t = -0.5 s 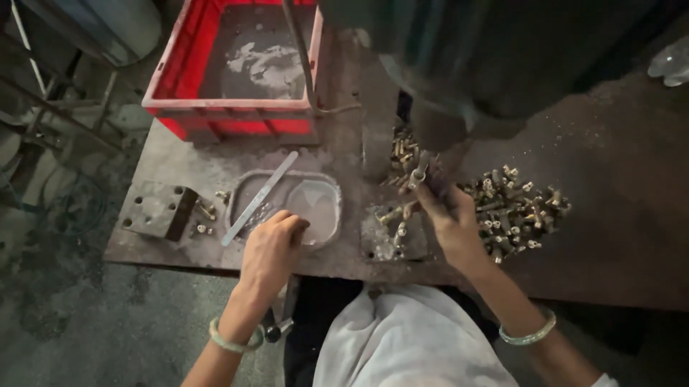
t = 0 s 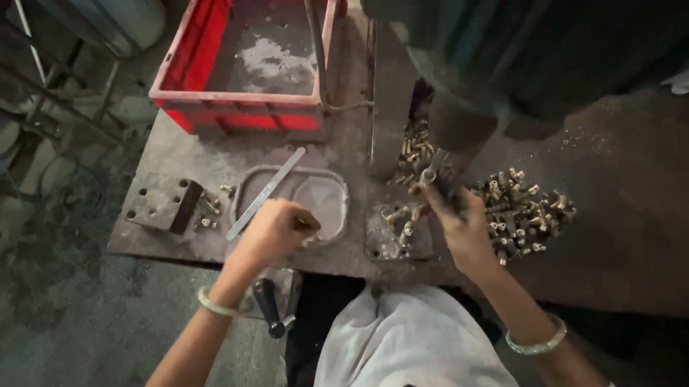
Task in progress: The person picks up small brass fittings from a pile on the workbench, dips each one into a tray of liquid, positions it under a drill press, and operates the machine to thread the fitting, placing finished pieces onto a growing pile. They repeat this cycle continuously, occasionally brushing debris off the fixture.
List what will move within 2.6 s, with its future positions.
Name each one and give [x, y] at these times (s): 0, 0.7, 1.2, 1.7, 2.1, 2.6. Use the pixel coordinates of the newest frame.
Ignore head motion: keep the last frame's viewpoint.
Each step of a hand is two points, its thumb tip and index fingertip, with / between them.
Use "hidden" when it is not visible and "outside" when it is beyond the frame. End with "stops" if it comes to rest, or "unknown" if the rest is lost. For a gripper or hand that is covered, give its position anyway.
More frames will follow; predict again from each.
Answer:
brass valve fitting with flanged end: [428, 175] [429, 175] [432, 173] [431, 174] [432, 174] [416, 226]
small brass fitting: [393, 216] [393, 216] [399, 215] [390, 228] [384, 229] hidden
left hand: [308, 237]/[313, 228] [398, 261]/[394, 253] [393, 228]/[392, 218] [389, 237]/[387, 220] [386, 242]/[378, 219] [392, 222]/[402, 198]
right hand: [428, 188]/[417, 184] [429, 187]/[419, 186] [434, 185]/[424, 184] [431, 187]/[420, 183] [430, 189]/[419, 189] [425, 239]/[421, 218]

